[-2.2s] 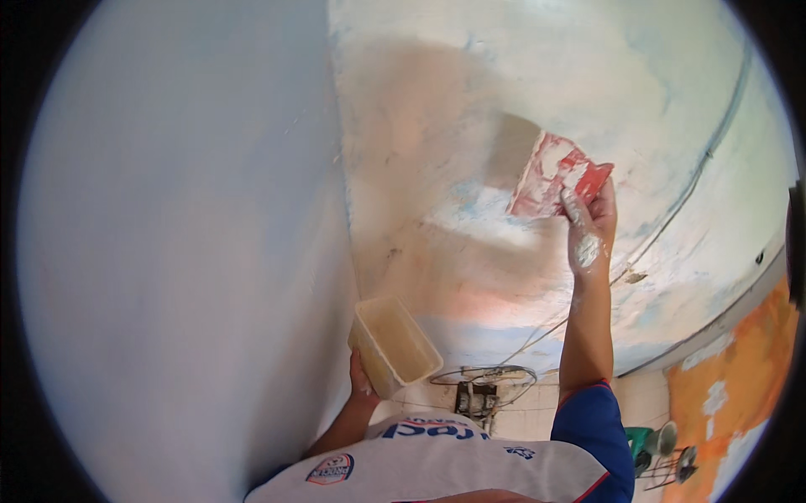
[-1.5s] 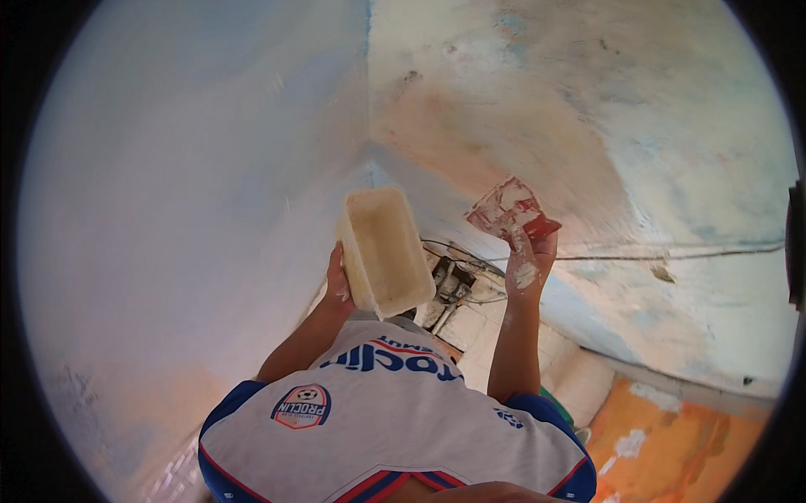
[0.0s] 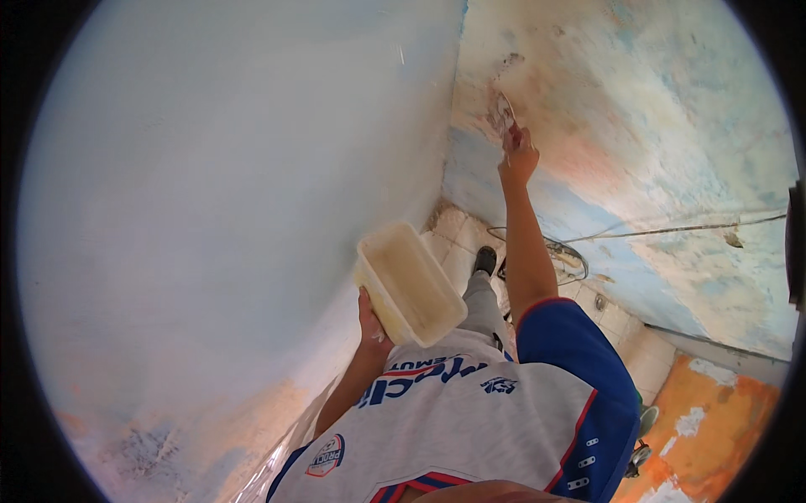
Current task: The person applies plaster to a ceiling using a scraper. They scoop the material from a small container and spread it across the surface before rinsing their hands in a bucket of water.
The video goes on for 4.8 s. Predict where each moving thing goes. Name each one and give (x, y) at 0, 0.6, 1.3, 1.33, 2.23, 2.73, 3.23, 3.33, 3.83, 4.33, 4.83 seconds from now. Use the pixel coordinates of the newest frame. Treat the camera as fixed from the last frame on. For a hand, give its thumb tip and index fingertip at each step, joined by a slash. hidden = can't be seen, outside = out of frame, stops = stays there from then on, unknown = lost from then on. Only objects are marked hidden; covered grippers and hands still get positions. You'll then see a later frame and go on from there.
red plastic scraper: (505, 118) (481, 135) (492, 117) (501, 129) (515, 122) (518, 121) (521, 154) (490, 186) (469, 299) (503, 331) (588, 362)
yellowish rectangular plastic container: (408, 285) (407, 287) (406, 286) (405, 285) (403, 283) (411, 281) (409, 282) (409, 281) (426, 277) (445, 272) (491, 321)
left hand: (362, 289)/(387, 275) (363, 288)/(391, 273) (362, 288)/(389, 274) (360, 290)/(388, 275) (360, 290)/(384, 275) (368, 286)/(393, 272) (364, 287)/(388, 272) (365, 287)/(389, 272) (377, 266)/(409, 250) (391, 274)/(430, 252) (439, 340)/(455, 305)
right hand: (502, 130)/(508, 132) (486, 143)/(491, 148) (495, 132)/(500, 129) (498, 138)/(503, 136) (507, 135)/(513, 135) (506, 137)/(509, 132) (518, 167)/(524, 172) (499, 200)/(509, 198) (500, 306)/(497, 297) (527, 360)/(532, 330) (594, 376)/(613, 357)

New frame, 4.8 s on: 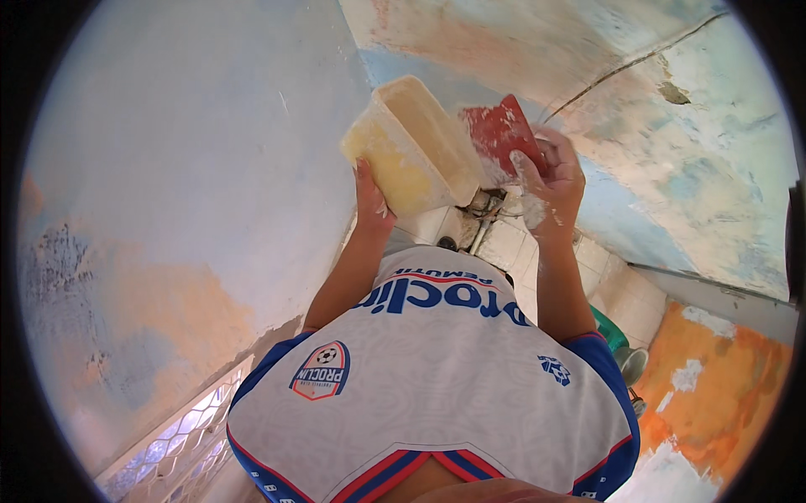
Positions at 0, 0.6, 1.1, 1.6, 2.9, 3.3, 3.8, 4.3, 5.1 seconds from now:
red plastic scraper: (500, 138) (480, 168) (521, 138) (536, 143) (466, 147) (423, 119) (417, 90) (360, 12) (415, 25)
yellowish rectangular plastic container: (413, 148) (406, 147) (391, 136) (442, 151) (415, 146) (380, 123) (350, 124) (343, 143) (346, 151)
left hand: (362, 158)/(381, 140) (392, 159)/(355, 142) (368, 151)/(349, 141) (388, 155)/(422, 137) (388, 137)/(387, 125) (356, 110)/(351, 109) (324, 114)/(343, 115) (314, 139)/(333, 138) (315, 150)/(331, 147)
right hand: (516, 158)/(528, 133) (498, 187)/(503, 177) (538, 165)/(556, 161) (574, 155)/(577, 156) (484, 137)/(487, 111) (438, 109)/(443, 90) (430, 89)/(435, 77) (377, 28)/(357, 17) (426, 45)/(414, 30)

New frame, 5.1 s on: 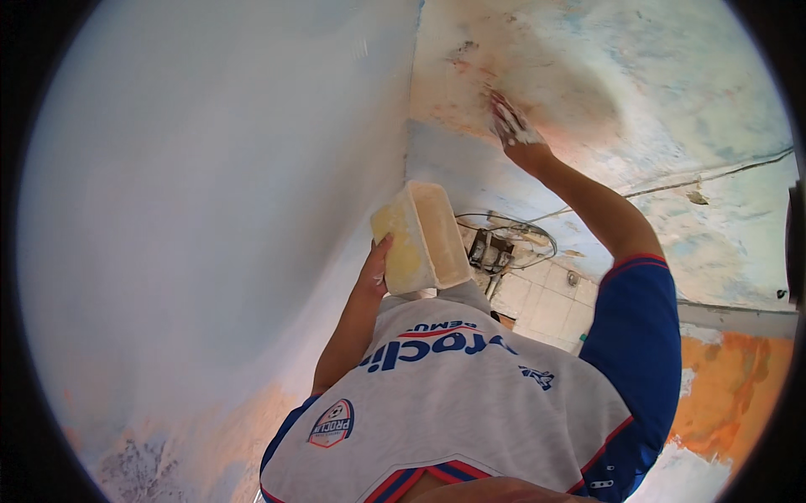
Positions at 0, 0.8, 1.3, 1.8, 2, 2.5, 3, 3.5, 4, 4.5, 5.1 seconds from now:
red plastic scraper: (499, 111) (482, 193) (502, 209) (495, 170) (500, 150) (467, 80) (483, 75) (508, 102) (511, 112) (507, 114) (439, 105)
yellowish rectangular plastic container: (421, 239) (422, 224) (426, 206) (422, 202) (411, 214) (413, 217) (411, 219) (409, 219) (409, 222) (405, 224) (404, 232)
left hand: (389, 237)/(399, 230) (388, 219)/(406, 213) (391, 197)/(405, 186) (386, 197)/(398, 188) (376, 210)/(387, 201) (383, 214)/(385, 205) (383, 218)/(386, 211) (378, 219)/(384, 211) (379, 222)/(385, 215) (373, 224)/(383, 217) (368, 233)/(383, 228)
right hand: (507, 135)/(498, 116) (499, 205)/(498, 192) (522, 228)/(513, 222) (514, 190)/(521, 167) (509, 166)/(505, 144) (476, 94)/(484, 90) (486, 87)/(498, 93) (496, 109)/(496, 113) (506, 119)/(507, 123) (504, 118)/(505, 125) (449, 116)/(455, 115)

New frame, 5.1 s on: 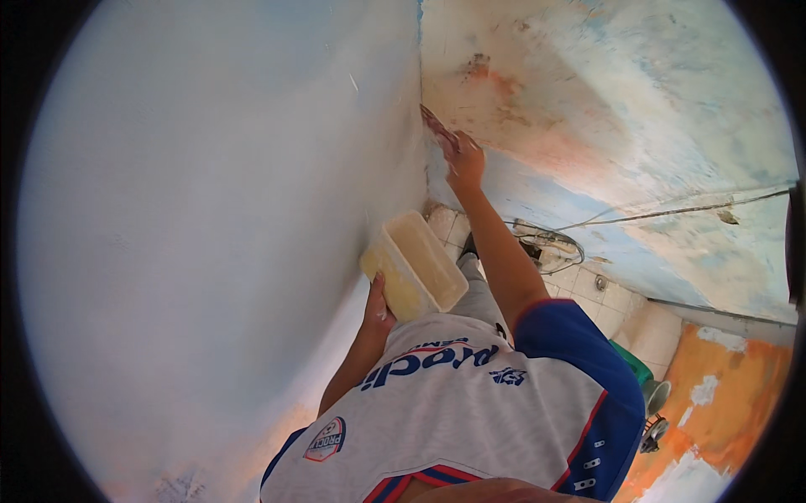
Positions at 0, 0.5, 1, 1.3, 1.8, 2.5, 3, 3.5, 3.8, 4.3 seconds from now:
red plastic scraper: (437, 127) (447, 131) (440, 144) (477, 111) (451, 104) (545, 134) (525, 123) (503, 120) (554, 166) (567, 164)
right hand: (449, 139)/(456, 135) (450, 146)/(456, 142) (460, 156)/(462, 154) (487, 122)/(491, 127) (457, 118)/(468, 117) (552, 144)/(551, 140) (537, 139)/(536, 134) (511, 134)/(517, 133) (556, 180)/(559, 182) (574, 171)/(575, 171)

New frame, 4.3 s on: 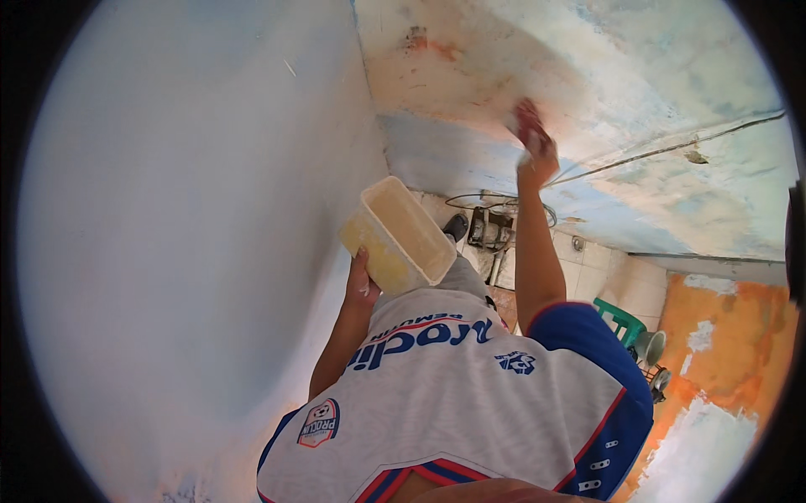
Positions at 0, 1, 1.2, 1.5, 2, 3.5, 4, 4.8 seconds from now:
red plastic scraper: (528, 126) (411, 132) (415, 98) (524, 138) (418, 95) (492, 133) (421, 74) (473, 88)
yellowish rectangular plastic container: (398, 236) (387, 248) (374, 254) (381, 251) (378, 258) (387, 249) (393, 238) (389, 236)
left hand: (362, 247)/(373, 235) (349, 264)/(364, 250) (338, 274)/(351, 258) (345, 271)/(358, 254) (341, 278)/(354, 261) (353, 267)/(366, 252) (357, 257)/(371, 239) (355, 256)/(367, 238)
right hand: (535, 131)/(536, 132) (420, 144)/(427, 146) (423, 108)/(429, 108) (528, 149)/(525, 154) (426, 101)/(435, 102) (495, 139)/(498, 140) (433, 87)/(438, 87) (470, 102)/(476, 108)

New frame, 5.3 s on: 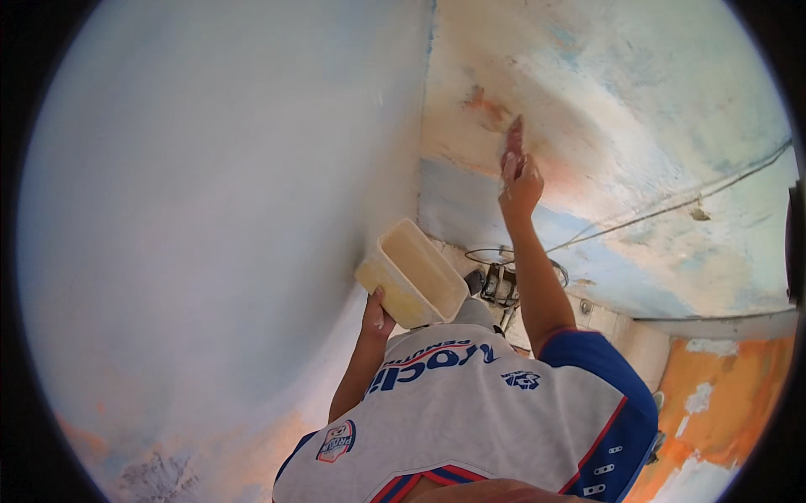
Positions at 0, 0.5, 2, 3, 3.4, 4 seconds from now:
red plastic scraper: (513, 145) (529, 146) (481, 126) (448, 146) (540, 156) (538, 147)
right hand: (504, 151)/(510, 156) (514, 150)/(518, 156) (483, 140)/(494, 142) (453, 158)/(460, 161) (540, 163)/(541, 165) (543, 155)/(547, 158)

